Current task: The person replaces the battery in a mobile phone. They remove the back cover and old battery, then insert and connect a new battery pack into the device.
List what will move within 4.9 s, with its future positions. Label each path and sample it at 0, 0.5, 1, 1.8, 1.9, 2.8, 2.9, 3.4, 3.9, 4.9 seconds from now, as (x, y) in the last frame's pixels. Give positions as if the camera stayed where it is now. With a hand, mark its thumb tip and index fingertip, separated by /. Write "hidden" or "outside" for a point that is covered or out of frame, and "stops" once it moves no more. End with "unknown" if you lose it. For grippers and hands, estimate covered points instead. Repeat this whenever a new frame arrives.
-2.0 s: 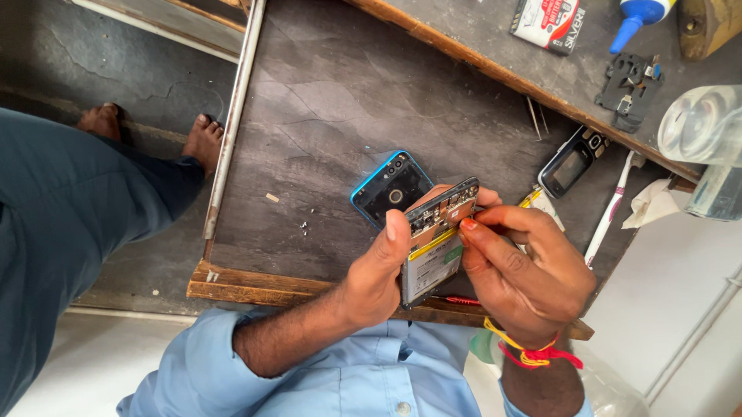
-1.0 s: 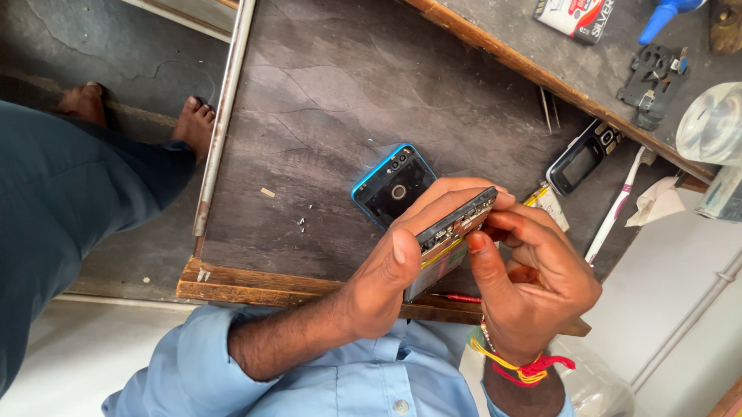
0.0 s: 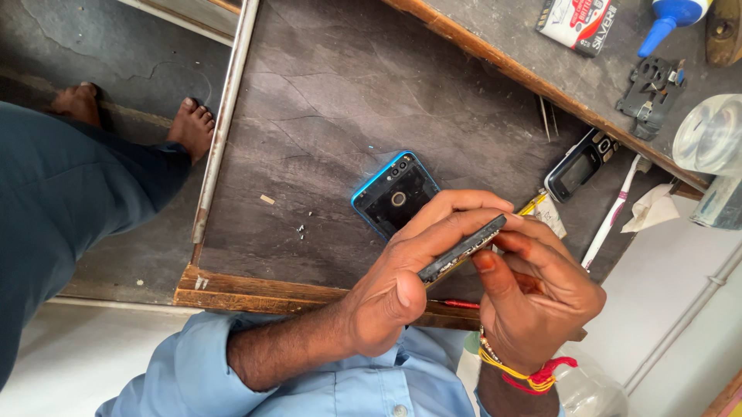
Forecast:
left hand: (400, 287)/(500, 212) (404, 290)/(502, 214) (400, 299)/(505, 220) (413, 291)/(513, 224) (412, 287)/(514, 224) (431, 257)/(510, 204) (424, 249)/(507, 204) (401, 237)/(502, 206) (406, 258)/(505, 196) (396, 250)/(508, 203)
right hand: (479, 252)/(499, 233) (475, 250)/(504, 229) (479, 260)/(503, 243) (479, 261)/(506, 241) (478, 261)/(508, 238) (492, 256)/(514, 227) (489, 253)/(510, 224) (492, 259)/(498, 226) (493, 257)/(487, 220) (486, 263)/(482, 229)

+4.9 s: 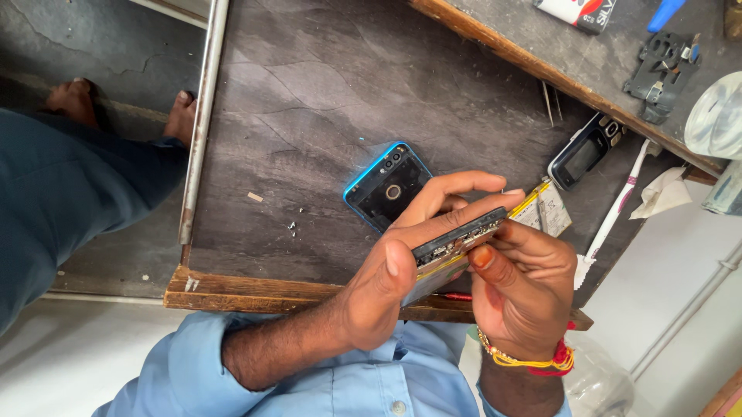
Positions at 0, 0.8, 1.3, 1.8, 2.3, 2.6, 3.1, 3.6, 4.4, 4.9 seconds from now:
right hand: (489, 257)/(485, 222) (487, 255)/(487, 225) (488, 252)/(487, 221) (485, 259)/(481, 227) (481, 261)/(482, 225) (476, 264)/(483, 223) (478, 263)/(486, 227) (478, 265)/(496, 231) (478, 262)/(499, 232) (484, 264)/(485, 242)

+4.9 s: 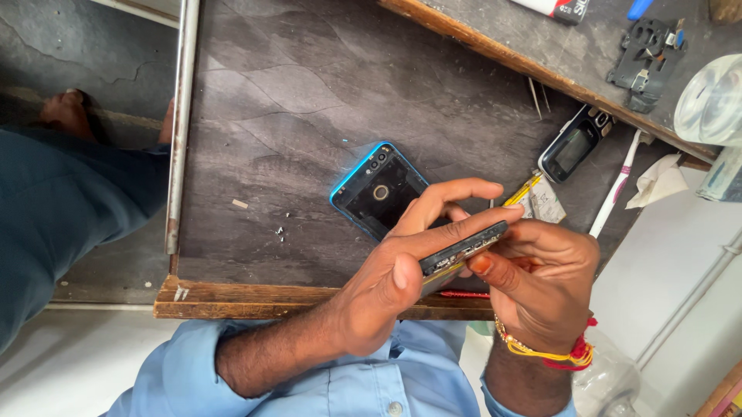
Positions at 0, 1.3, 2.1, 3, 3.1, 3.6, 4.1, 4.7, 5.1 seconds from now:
opened smartphone with exposed battery: (460, 254) (461, 253) (466, 260) (483, 270) (486, 271) (477, 266) (458, 263) (458, 249) (460, 249)
left hand: (398, 264)/(507, 210) (401, 259)/(511, 207) (406, 268)/(514, 218) (431, 292)/(527, 227) (432, 292)/(526, 229) (424, 275)/(522, 223) (404, 247)/(511, 221) (399, 255)/(505, 206) (399, 259)/(507, 205)
right hand: (481, 263)/(482, 240) (480, 260)/(488, 231) (485, 273)/(484, 244) (488, 281)/(521, 286) (494, 283)/(517, 277) (488, 277)/(506, 271) (487, 273)/(497, 244) (471, 258)/(510, 234) (474, 258)/(509, 235)

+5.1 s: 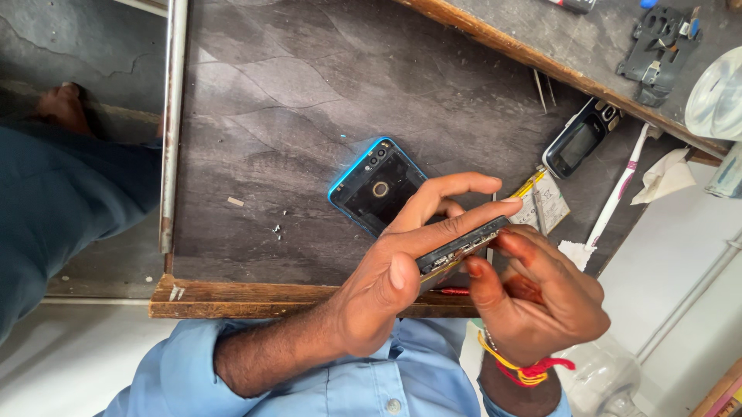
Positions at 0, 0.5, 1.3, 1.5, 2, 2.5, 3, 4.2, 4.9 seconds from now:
opened smartphone with exposed battery: (459, 251) (456, 253) (471, 254) (472, 255) (472, 251) (476, 249) (481, 244) (470, 250) (475, 247)
left hand: (394, 266)/(509, 202) (391, 262)/(509, 205) (409, 268)/(512, 208) (415, 268)/(514, 207) (411, 259)/(511, 211) (419, 259)/(514, 207) (426, 252)/(512, 209) (411, 253)/(509, 211) (417, 251)/(513, 209)
right hand: (475, 255)/(512, 231) (485, 261)/(503, 224) (482, 262)/(492, 248) (486, 264)/(494, 237) (489, 260)/(499, 227) (493, 264)/(501, 229) (487, 254)/(498, 229) (479, 256)/(503, 219) (489, 261)/(499, 243)

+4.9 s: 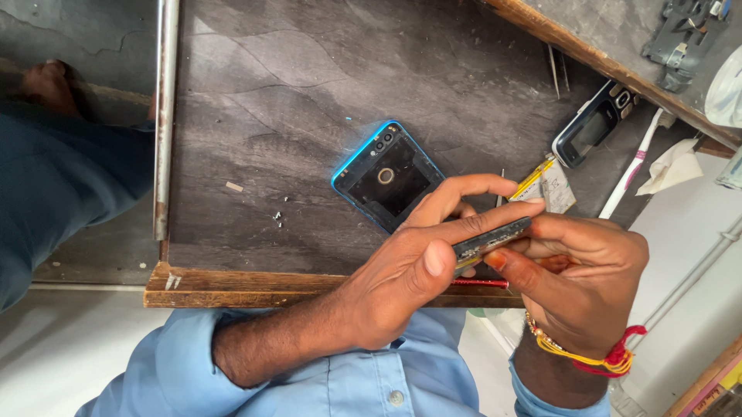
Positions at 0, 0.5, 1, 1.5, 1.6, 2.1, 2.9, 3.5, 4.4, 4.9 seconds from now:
opened smartphone with exposed battery: (487, 243) (457, 252) (460, 253) (459, 248) (458, 248) (464, 246) (462, 248) (454, 251) (476, 246) (481, 242)
left hand: (436, 250)/(529, 204) (393, 252)/(518, 199) (392, 259)/(515, 193) (395, 258)/(512, 187) (396, 258)/(512, 187) (398, 266)/(516, 190) (396, 264)/(519, 194) (396, 248)/(521, 195) (424, 258)/(528, 201) (436, 250)/(527, 201)
right hand: (499, 257)/(508, 239) (504, 262)/(496, 228) (490, 257)/(510, 247) (473, 246)/(497, 238) (474, 247)/(499, 236) (481, 248)/(500, 244) (491, 252)/(513, 228) (491, 258)/(483, 225) (500, 260)/(489, 237) (493, 255)/(486, 244)

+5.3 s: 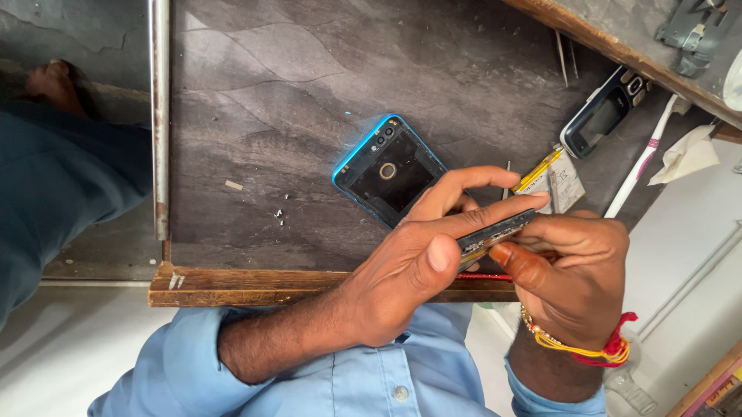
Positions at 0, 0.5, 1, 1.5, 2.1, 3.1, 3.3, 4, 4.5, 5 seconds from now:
opened smartphone with exposed battery: (493, 236) (466, 244) (449, 252) (448, 252) (447, 255) (456, 256) (468, 268) (474, 270) (481, 262) (485, 256)
left hand: (441, 247)/(525, 206) (426, 217)/(512, 183) (388, 192)/(497, 175) (385, 193)/(496, 186) (398, 182)/(509, 191) (389, 235)/(520, 195) (392, 285)/(523, 216) (394, 302)/(528, 220) (405, 284)/(530, 218) (415, 278)/(530, 212)
right hand: (499, 250)/(492, 236) (495, 248)/(488, 229) (504, 240)/(524, 227) (449, 272)/(476, 243) (469, 289)/(481, 248) (499, 265)/(525, 225) (490, 270)/(525, 234) (503, 275)/(521, 239) (509, 277)/(522, 235) (509, 271)/(517, 224)

